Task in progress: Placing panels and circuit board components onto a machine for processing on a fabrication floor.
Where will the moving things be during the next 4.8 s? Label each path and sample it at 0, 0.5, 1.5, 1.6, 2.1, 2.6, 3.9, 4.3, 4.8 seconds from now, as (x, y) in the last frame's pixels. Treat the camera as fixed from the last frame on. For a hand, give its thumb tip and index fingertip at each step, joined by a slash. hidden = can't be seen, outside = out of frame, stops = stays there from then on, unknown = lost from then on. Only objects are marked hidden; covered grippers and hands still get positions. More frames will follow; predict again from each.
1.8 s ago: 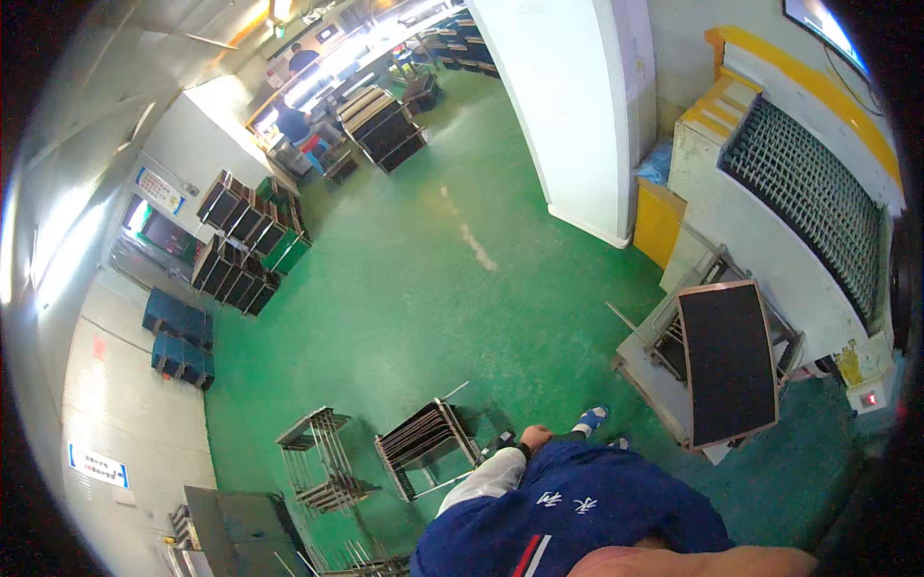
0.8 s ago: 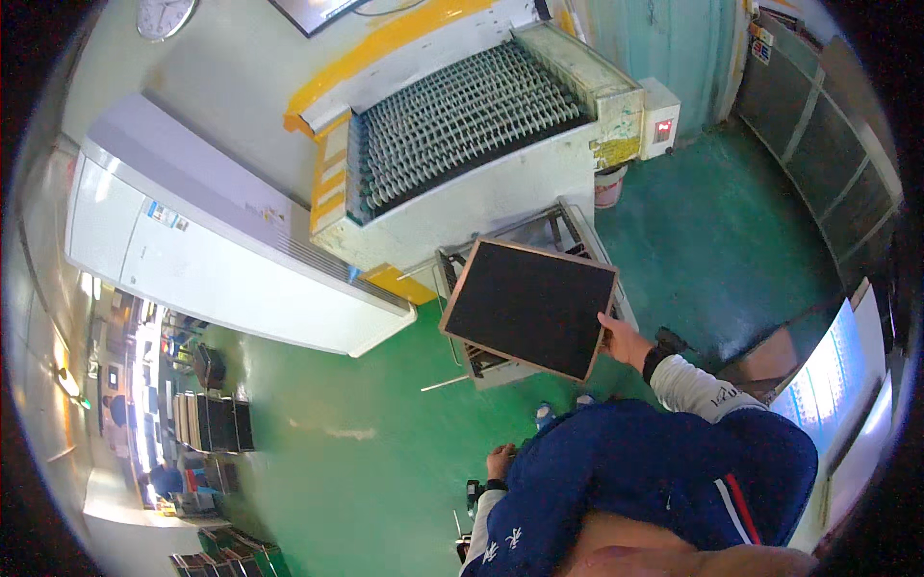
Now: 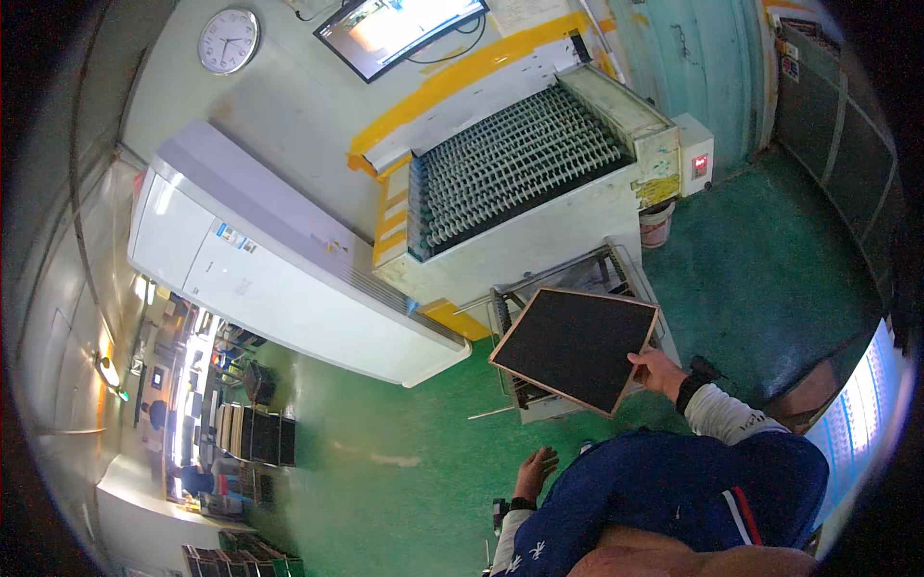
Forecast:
black copper-edged panel: (575, 348) (541, 354) (538, 278) (539, 271) (528, 264) (519, 260) (568, 176) (565, 173) (538, 211)
black copper-edged panel: hidden hidden hidden hidden (524, 261) (514, 257) (485, 225) stops
left hand: (543, 450)/(551, 450) (550, 410)/(553, 402) (518, 326)/(522, 319) (516, 319)/(521, 313) (502, 317)/(511, 312) (490, 309)/(498, 308) (443, 261)/(445, 255) (447, 264)/(438, 254) (476, 277)/(472, 268)
right hand: (633, 355)/(628, 351) (615, 366)/(608, 358) (616, 289)/(614, 283) (616, 289)/(614, 285) (601, 279)/(599, 279) (593, 282)/(592, 281) (622, 197)/(620, 202) (615, 201)/(612, 206) (600, 227)/(597, 230)

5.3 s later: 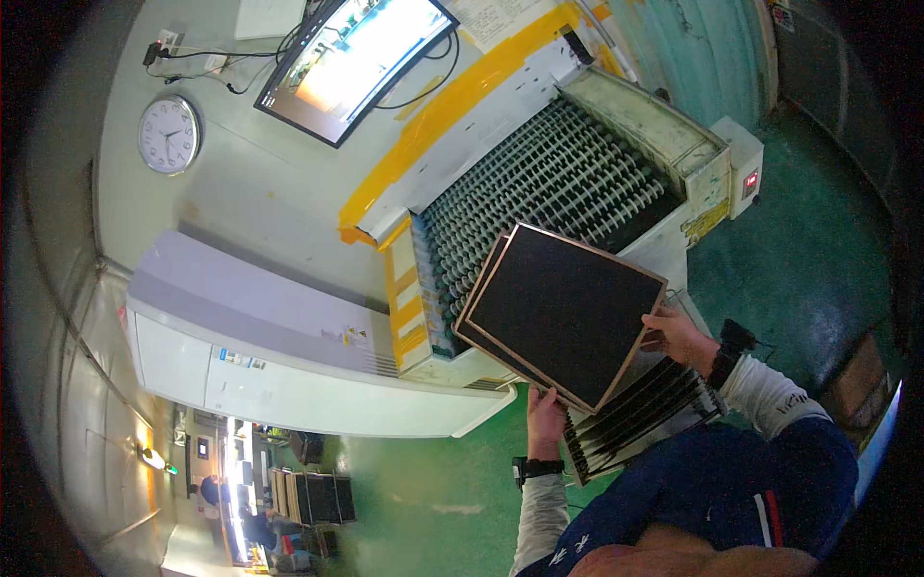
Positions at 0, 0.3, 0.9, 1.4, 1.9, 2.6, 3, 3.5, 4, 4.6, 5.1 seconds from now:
black copper-edged panel: (564, 313) (560, 314) (572, 347) (575, 380) (573, 416) (586, 424) (589, 419) (593, 418) stops
black copper-edged panel: (540, 314) (553, 320) (571, 353) (572, 385) (573, 423) (584, 431) (587, 425) (591, 424) stops
left hand: (554, 390)/(548, 376) (568, 394)/(563, 381) (548, 408)/(562, 393) (561, 441)/(572, 427) (569, 470)/(575, 458) (579, 475)/(586, 463) (581, 469)/(590, 458) (589, 465)/(597, 454) stops
right hand: (646, 318)/(641, 320) (629, 325)/(623, 323) (654, 347)/(652, 349) (672, 335)/(670, 345) (713, 298)/(713, 306) (682, 345)/(692, 325) (681, 344)/(696, 333) stops

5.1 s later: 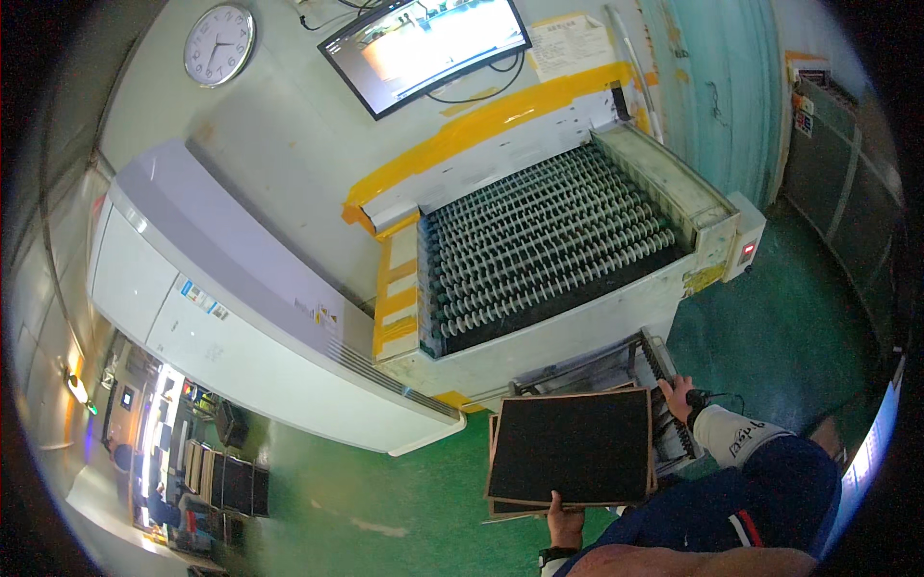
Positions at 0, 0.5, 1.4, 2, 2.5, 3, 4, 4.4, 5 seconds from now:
black copper-edged panel: (570, 449) (573, 446) (571, 448) (574, 447) (572, 447) (563, 453) (540, 459) (538, 461) (547, 456)
black copper-edged panel: (567, 454) (570, 452) (568, 454) (571, 453) (570, 454) (560, 460) (540, 465) (536, 467) (546, 463)
left hand: (552, 494)/(563, 485) (554, 491)/(565, 486) (551, 494)/(564, 488) (552, 492)/(565, 486) (552, 492)/(562, 482) (547, 501)/(558, 493) (529, 510)/(536, 499) (522, 515)/(529, 503) (527, 507)/(528, 500)
right hand: (660, 386)/(680, 376) (663, 398)/(673, 379) (660, 393)/(676, 379) (662, 385)/(679, 378) (661, 385)/(677, 378) (658, 390)/(671, 383) (737, 278)/(735, 278) (736, 280)/(730, 282) (742, 276)/(742, 278)

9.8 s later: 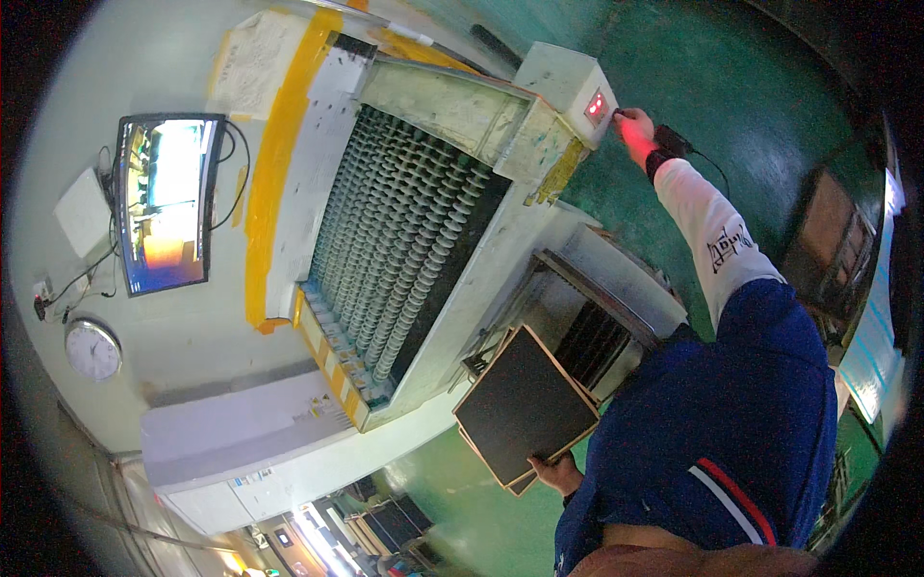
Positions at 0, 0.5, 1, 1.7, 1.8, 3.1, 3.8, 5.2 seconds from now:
black copper-edged panel: (524, 404) (514, 414) (497, 415) (463, 358) (463, 357) (448, 299) (396, 259) (379, 215)
black copper-edged panel: (527, 410) (517, 419) (496, 421) (467, 357) (467, 356) (400, 372) (376, 328) (341, 311)
left hand: (535, 455)/(536, 445) (536, 453)/(540, 437) (520, 462)/(520, 444) (465, 388)/(477, 366) (466, 388)/(478, 367) (418, 397)/(410, 382) (426, 336)/(397, 328) (407, 334)/(389, 325)
right hand: (614, 114)/(615, 114) (626, 201)/(623, 203) (530, 296)/(525, 295) (544, 267)/(538, 265) (544, 268)/(538, 266) (542, 233)/(542, 237) (469, 263)/(450, 241) (433, 226)/(420, 202)

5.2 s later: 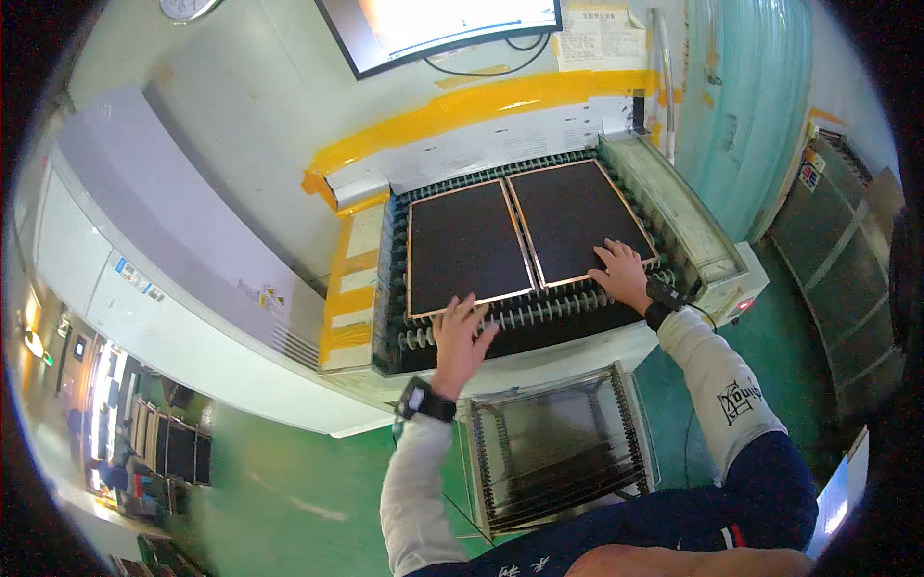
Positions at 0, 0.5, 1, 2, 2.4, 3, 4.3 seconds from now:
black copper-edged panel: hidden hidden (540, 471) (548, 469) (546, 461) (537, 400) (597, 320)
black copper-edged panel: hidden hidden (544, 479) (550, 478) (548, 471) (533, 405) (479, 364)
left hand: (493, 330)/(484, 306) (485, 497)/(474, 491) (508, 525)/(490, 519) (497, 516)/(490, 514) (488, 500)/(485, 501) (454, 500)/(451, 493) (458, 448)/(465, 434)
right hand: (594, 272)/(601, 247) (583, 409)/(582, 396) (585, 460)/(581, 450) (591, 458)/(587, 455) (589, 454)/(589, 451) (607, 400)/(611, 390) (672, 344)/(661, 341)

